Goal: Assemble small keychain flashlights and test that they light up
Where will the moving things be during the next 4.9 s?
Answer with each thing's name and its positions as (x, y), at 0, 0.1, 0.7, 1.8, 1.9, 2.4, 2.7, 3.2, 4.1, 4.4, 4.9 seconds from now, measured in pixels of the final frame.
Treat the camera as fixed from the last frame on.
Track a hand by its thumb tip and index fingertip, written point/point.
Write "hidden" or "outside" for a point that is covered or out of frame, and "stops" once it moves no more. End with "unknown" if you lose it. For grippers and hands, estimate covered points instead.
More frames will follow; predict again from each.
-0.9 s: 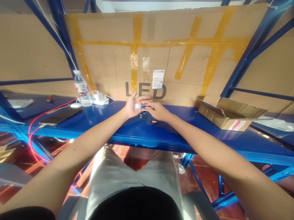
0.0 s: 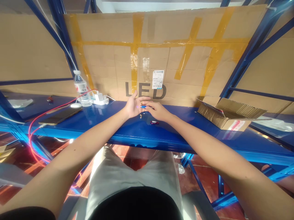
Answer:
left hand: (135, 89)/(151, 97) (135, 90)/(151, 96) (135, 89)/(151, 97) (136, 90)/(152, 97) (136, 89)/(152, 97) (136, 89)/(152, 98) (136, 89)/(152, 98) (140, 88)/(151, 100) (141, 109)/(140, 111) stops
right hand: (147, 107)/(139, 105) (147, 106)/(139, 105) (147, 106)/(139, 105) (147, 107)/(140, 105) (147, 107)/(140, 104) (149, 109)/(142, 113) (150, 108)/(143, 111) (150, 107)/(145, 111) (152, 112)/(151, 111) stops

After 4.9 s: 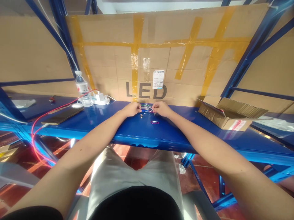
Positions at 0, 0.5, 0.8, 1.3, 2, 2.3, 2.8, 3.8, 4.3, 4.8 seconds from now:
purple flashlight barrel: (151, 111) (151, 111) (151, 111) (160, 105) (146, 108) (148, 108) (151, 107) stops
small silver flashlight head: hidden hidden hidden (126, 114) (145, 103) (147, 105) hidden hidden hidden hidden
left hand: (141, 111)/(141, 112) (141, 111)/(141, 112) (141, 110)/(139, 110) (131, 111)/(124, 111) (147, 103)/(142, 104) (151, 104)/(147, 106) (139, 115)/(142, 115) (139, 116)/(140, 115) (144, 109)/(143, 108) (151, 110)/(150, 110)
right hand: (154, 110)/(152, 111) (157, 112)/(155, 113) (156, 112)/(155, 113) (158, 109)/(157, 111) (147, 110)/(149, 110) (146, 112)/(149, 112) (148, 113)/(148, 110) (147, 116)/(147, 113) (147, 116)/(150, 114) (148, 113)/(148, 112)

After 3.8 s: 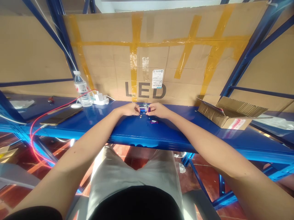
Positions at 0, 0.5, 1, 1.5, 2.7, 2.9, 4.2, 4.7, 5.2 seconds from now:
left hand: (139, 116)/(139, 115) (144, 109)/(142, 108) (150, 110)/(150, 110) (151, 110)/(149, 110) (149, 107)/(152, 107) (149, 108)/(151, 107) (140, 115)/(142, 116) (141, 116)/(142, 115) (141, 116)/(145, 115)
right hand: (147, 116)/(146, 112) (147, 116)/(149, 113) (147, 112)/(148, 112) (147, 111)/(148, 111) (149, 109)/(150, 109) (151, 109)/(151, 109) (150, 115)/(146, 115) stops

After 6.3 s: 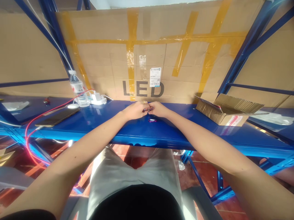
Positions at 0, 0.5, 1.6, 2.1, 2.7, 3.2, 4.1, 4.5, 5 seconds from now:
purple flashlight barrel: (149, 109) (149, 109) (148, 110) (148, 110) (148, 110) (148, 109) (147, 107) (146, 103) (140, 102)
left hand: (147, 111)/(148, 113) (145, 112)/(148, 114) (136, 117)/(141, 116) (139, 114)/(141, 113) (145, 111)/(144, 110) (149, 110)/(151, 111) (147, 108)/(146, 106) (147, 104)/(144, 107) (142, 101)/(142, 101)
right hand: (150, 113)/(147, 112) (150, 113)/(148, 112) (148, 113)/(147, 112) (149, 114)/(146, 112) (149, 114)/(146, 112) (147, 114)/(148, 112) (146, 113)/(147, 108) (145, 109)/(148, 101) (157, 112)/(152, 113)

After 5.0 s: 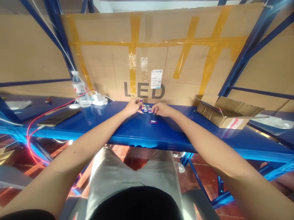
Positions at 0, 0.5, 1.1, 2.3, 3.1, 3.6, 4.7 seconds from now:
purple flashlight barrel: (142, 103) (143, 105) (144, 106) (147, 105) (149, 106) (149, 106) (147, 108)
left hand: (143, 102)/(143, 102) (146, 106)/(145, 107) (148, 108)/(148, 108) (147, 107)/(147, 110) (148, 107)/(149, 110) (149, 107)/(152, 108) (148, 109)/(148, 109)
right hand: (157, 113)/(152, 114) (151, 113)/(152, 112) (150, 107)/(150, 106) (149, 109)/(153, 111) (151, 107)/(154, 111) (151, 108)/(155, 111) (150, 111)/(153, 112)

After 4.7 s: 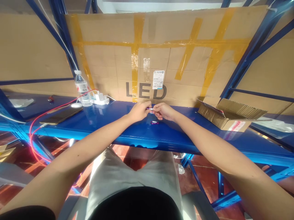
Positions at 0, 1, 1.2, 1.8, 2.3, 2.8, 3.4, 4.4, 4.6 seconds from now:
purple flashlight barrel: (149, 109) (150, 108) (150, 107) (151, 107) (146, 104) (144, 102) (148, 107) stops
magenta flashlight tube: (155, 123) (155, 123) (155, 123) (155, 123) (155, 123) (155, 118) (153, 109) stops
silver end cap with keychain: (153, 109) (154, 108) (153, 107) (154, 107) (148, 104) (146, 102) (151, 107) stops
left hand: (150, 110)/(149, 110) (153, 109)/(153, 110) (150, 108)/(152, 111) (151, 107)/(153, 109) (146, 104)/(148, 106) (144, 103)/(144, 104) (150, 108)/(149, 111) (153, 107)/(153, 109) (153, 108)/(153, 110)

